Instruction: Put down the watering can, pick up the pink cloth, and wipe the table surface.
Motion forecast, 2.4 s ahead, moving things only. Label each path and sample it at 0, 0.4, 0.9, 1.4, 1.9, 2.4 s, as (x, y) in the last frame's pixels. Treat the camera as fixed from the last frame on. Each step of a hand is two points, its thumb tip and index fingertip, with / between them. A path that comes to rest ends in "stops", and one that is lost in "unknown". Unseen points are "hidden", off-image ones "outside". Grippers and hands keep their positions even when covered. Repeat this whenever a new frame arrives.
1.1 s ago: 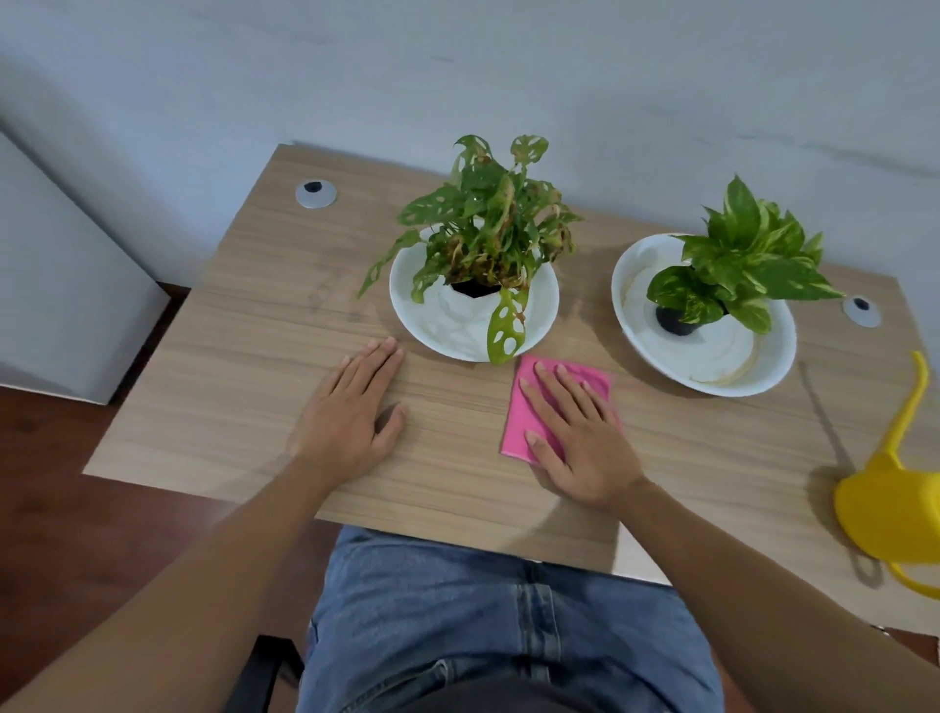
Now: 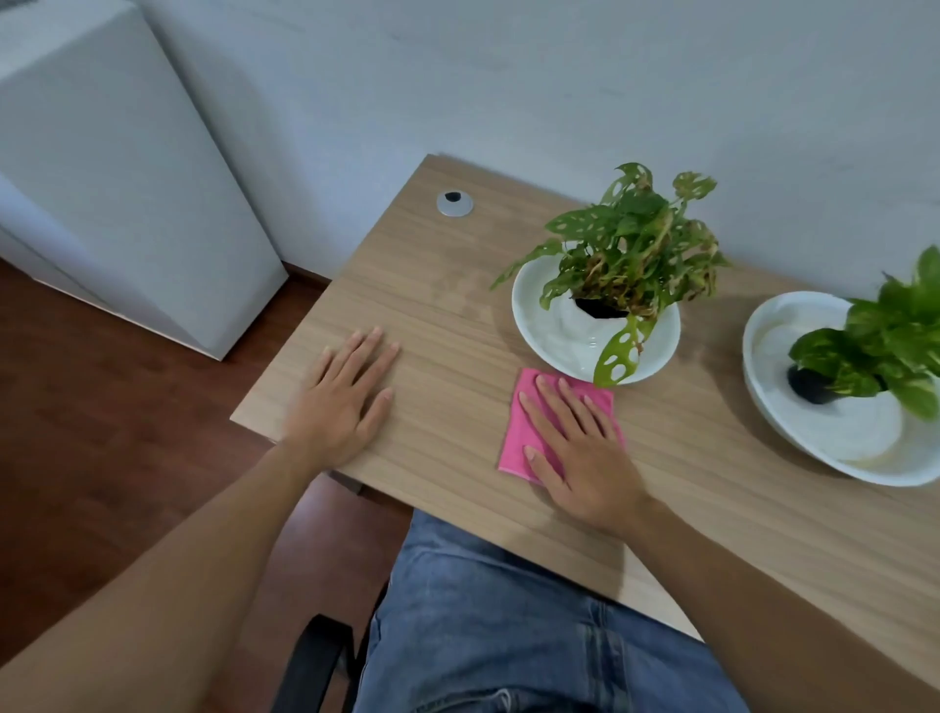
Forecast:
pink cloth: (558, 428) (461, 390) (434, 377) (444, 384) stops
left hand: (388, 387)/(393, 340) (375, 379)/(384, 336) (374, 378)/(379, 337) (417, 379)/(400, 329) (548, 429)/(545, 382) (650, 451)/(651, 395)
right hand: (534, 446)/(534, 389) (435, 407)/(440, 355) (407, 394)/(416, 340) (499, 421)/(512, 371) (633, 450)/(648, 404) (698, 452)/(723, 412)

